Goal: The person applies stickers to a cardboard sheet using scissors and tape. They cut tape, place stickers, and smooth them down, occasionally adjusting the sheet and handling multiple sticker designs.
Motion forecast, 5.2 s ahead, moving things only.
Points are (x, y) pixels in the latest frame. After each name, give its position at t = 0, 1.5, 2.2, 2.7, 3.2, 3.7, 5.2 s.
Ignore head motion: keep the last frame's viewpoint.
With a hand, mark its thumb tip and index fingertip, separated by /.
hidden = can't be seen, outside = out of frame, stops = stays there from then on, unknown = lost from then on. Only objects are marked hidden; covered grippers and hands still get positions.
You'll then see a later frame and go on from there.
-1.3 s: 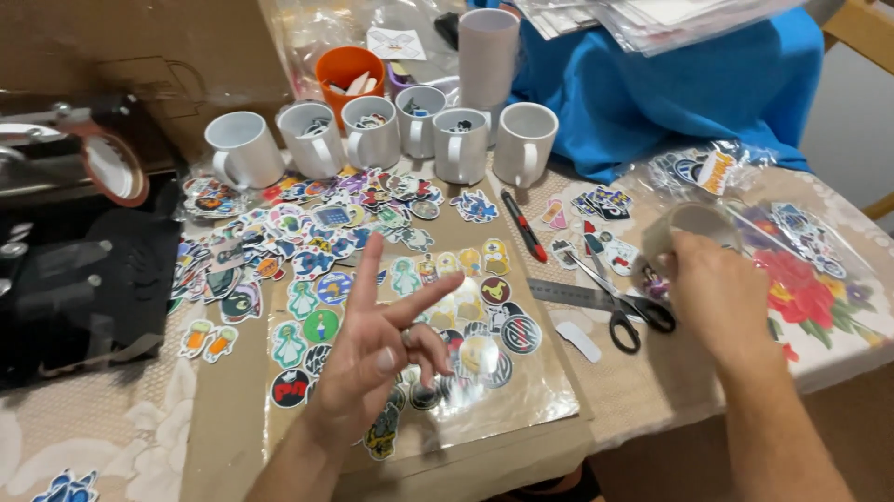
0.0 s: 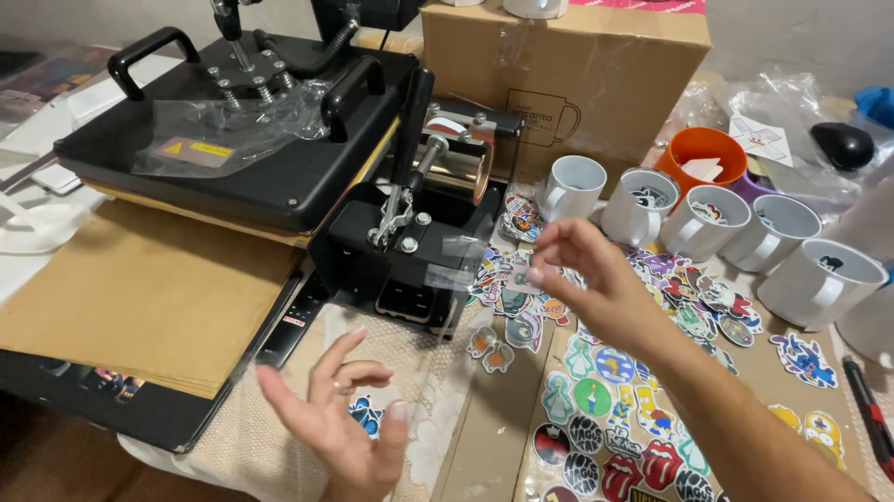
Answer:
strip of clear tape: (514, 271) (547, 366) outside outside outside outside outside
left hand: (399, 405)/(273, 366) (498, 444)/(526, 381) outside/(655, 424) outside outside outside outside
right hand: (528, 277)/(529, 254) (559, 392)/(552, 340) outside outside outside/(885, 501) outside outside

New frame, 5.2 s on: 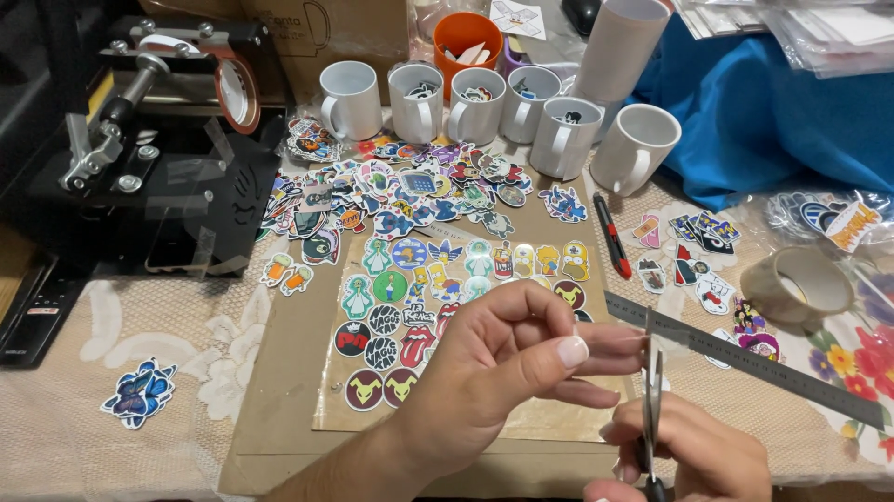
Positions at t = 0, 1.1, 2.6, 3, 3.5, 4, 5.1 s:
black-handled scissors: (651, 425) (636, 404) (709, 333) stops
strip of clear tape: (612, 346) (593, 337) (412, 388) (489, 388) (508, 377) (497, 374) (336, 377)
grey and yellow character sticker: hidden hidden (470, 385) (502, 372) (511, 375) (514, 373) (461, 410)
left hand: (578, 348)/(572, 348) (585, 341)/(548, 214) (409, 390)/(363, 311) (486, 391)/(422, 303) (507, 375)/(426, 297) (495, 373)/(425, 292) (338, 385)/(328, 361)
right hand: (582, 490)/(608, 444) (647, 391)/(662, 380) (478, 412)/(474, 386) (532, 373)/(507, 391) (537, 382)/(511, 389) (535, 376)/(514, 379) (479, 467)/(459, 434)

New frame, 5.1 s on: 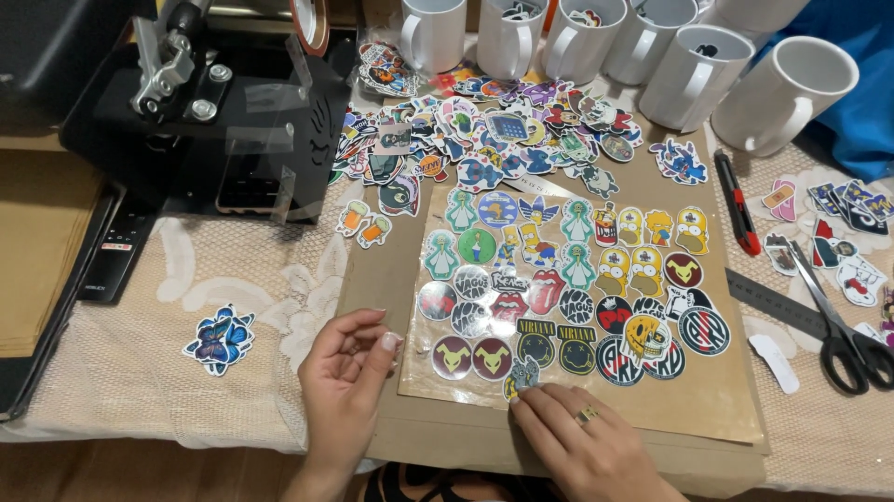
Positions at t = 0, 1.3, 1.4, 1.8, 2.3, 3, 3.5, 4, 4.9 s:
strip of clear tape: (390, 332) (291, 336) (293, 337) (316, 316) (519, 373) (697, 460) (674, 383) (661, 429) (677, 453)
grey and yellow character sticker: (522, 378) (488, 381) stops
green pickle sticker with white back: (774, 363) (764, 356) (771, 352) (759, 369) (755, 394) stops
left hand: (392, 341)/(381, 315) (295, 340)/(287, 335) (299, 339)/(289, 334) (322, 329)/(316, 324) (509, 377)/(508, 371) (671, 460)/(666, 451) (609, 410)/(611, 394) (630, 459)/(658, 494) (650, 445)/(667, 318)
right hand: (541, 440)/(518, 402) (705, 386)/(736, 346) (719, 382)/(739, 351) (699, 390)/(713, 362) (802, 358)/(816, 328) (727, 461)/(710, 388) (736, 405)/(724, 410) (695, 430)/(682, 438) (688, 486)/(720, 457)

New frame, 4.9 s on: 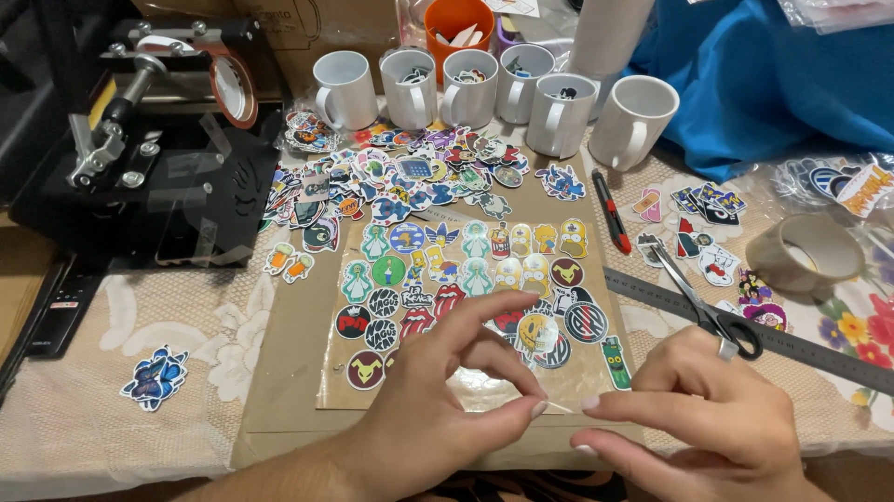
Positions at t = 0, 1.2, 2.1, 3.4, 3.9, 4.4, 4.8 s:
black-handled scissors: (701, 308) (701, 308) (696, 301) (602, 449) (623, 454) (643, 458) (687, 315)
strip of clear tape: (559, 407) (566, 407) (537, 389) (562, 388) (553, 371) (556, 363) hidden
left hand: (538, 404)/(535, 298) (557, 407)/(560, 372) (529, 389)/(527, 381) (548, 388)/(554, 380) (492, 379)/(534, 358) (471, 367)/(527, 338) (425, 361)/(489, 332)
right hand: (577, 437)/(593, 407) (580, 424)/(577, 410) (713, 343)/(716, 327) (558, 489)/(582, 458) unknown

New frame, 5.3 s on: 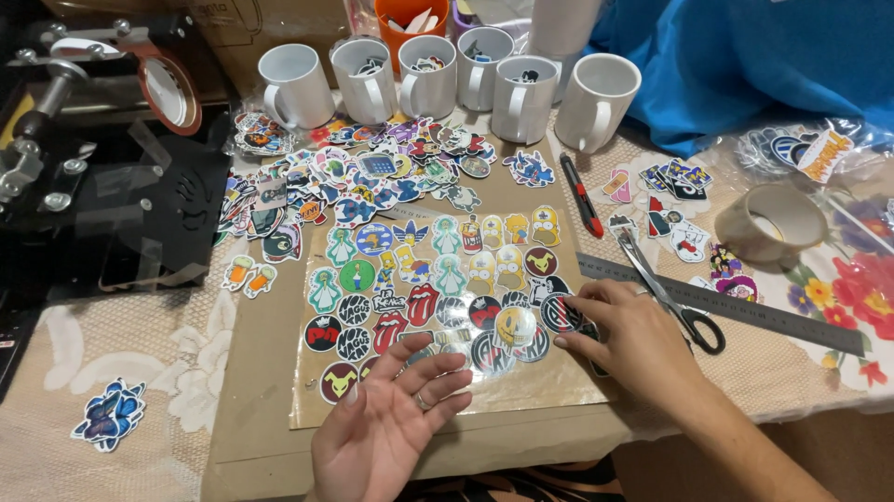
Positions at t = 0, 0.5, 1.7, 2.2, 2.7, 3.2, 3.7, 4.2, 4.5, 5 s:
round black, white and red monogram sticker: (560, 312) (559, 310) (561, 336) (588, 357) (610, 364) (609, 382) (628, 339) (581, 302) (572, 321) (561, 325)
left hand: (361, 390)/(427, 338) (364, 386)/(428, 339) (358, 393)/(419, 343) (382, 425)/(444, 356) (496, 469)/(498, 329) (505, 420)/(501, 336) (461, 475)/(445, 315) (542, 471)/(526, 350) (537, 445)/(510, 339) (533, 446)/(498, 339)
right hand: (558, 340)/(563, 300) (548, 337)/(562, 297) (591, 348)/(590, 346) (608, 386)/(591, 374) (607, 427)/(585, 391) (594, 431)/(596, 411) (623, 354)/(643, 356) (594, 313)/(593, 292) (587, 329)/(583, 303) (572, 328)/(567, 308)

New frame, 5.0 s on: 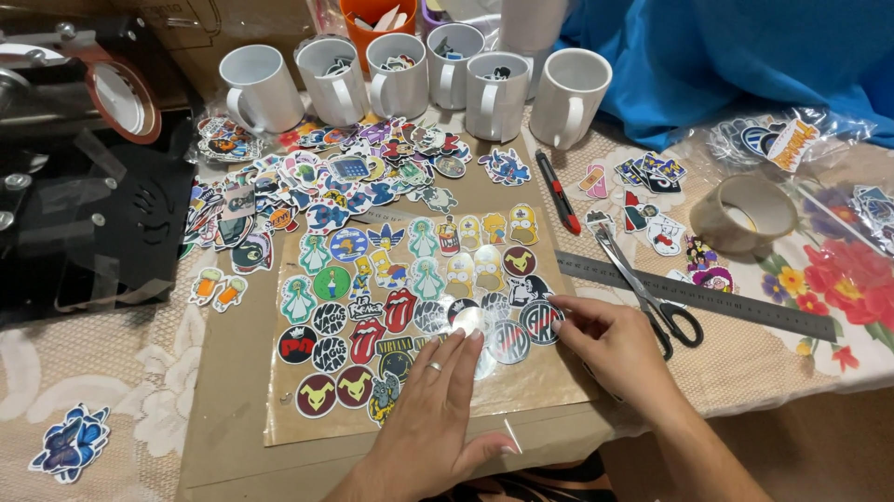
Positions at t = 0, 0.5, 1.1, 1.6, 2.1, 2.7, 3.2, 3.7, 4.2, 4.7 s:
black-handled scissors: (645, 294) (645, 294) (645, 294) (643, 289) (604, 440) (584, 442) (590, 440) (588, 448) (648, 284) (648, 279)
strip of clear tape: (513, 434) (509, 424) (506, 405) (502, 385) (520, 370) (519, 357) (522, 350) (512, 370) (439, 347) (453, 352)
green pickle sticker with white back: (608, 359) (608, 359) (608, 359) (608, 359) (608, 359) (608, 359) (608, 359) (608, 359) (608, 359) (623, 310)
left hand: (517, 448)/(479, 339) (516, 434)/(469, 339) (497, 396)/(481, 389) (493, 385)/(496, 370) (510, 373)/(516, 369) (516, 370)/(521, 366) (476, 353)/(502, 325) (504, 374)/(479, 299) (431, 348)/(412, 294) (451, 361)/(427, 303)
right hand: (555, 324)/(549, 304) (548, 328)/(547, 303) (589, 370)/(583, 361) (663, 327)/(666, 293) (617, 455)/(592, 422) (564, 491)/(586, 455) (582, 492)/(586, 476) (616, 491)/outside (644, 321)/(650, 292) (621, 360)/(621, 342)

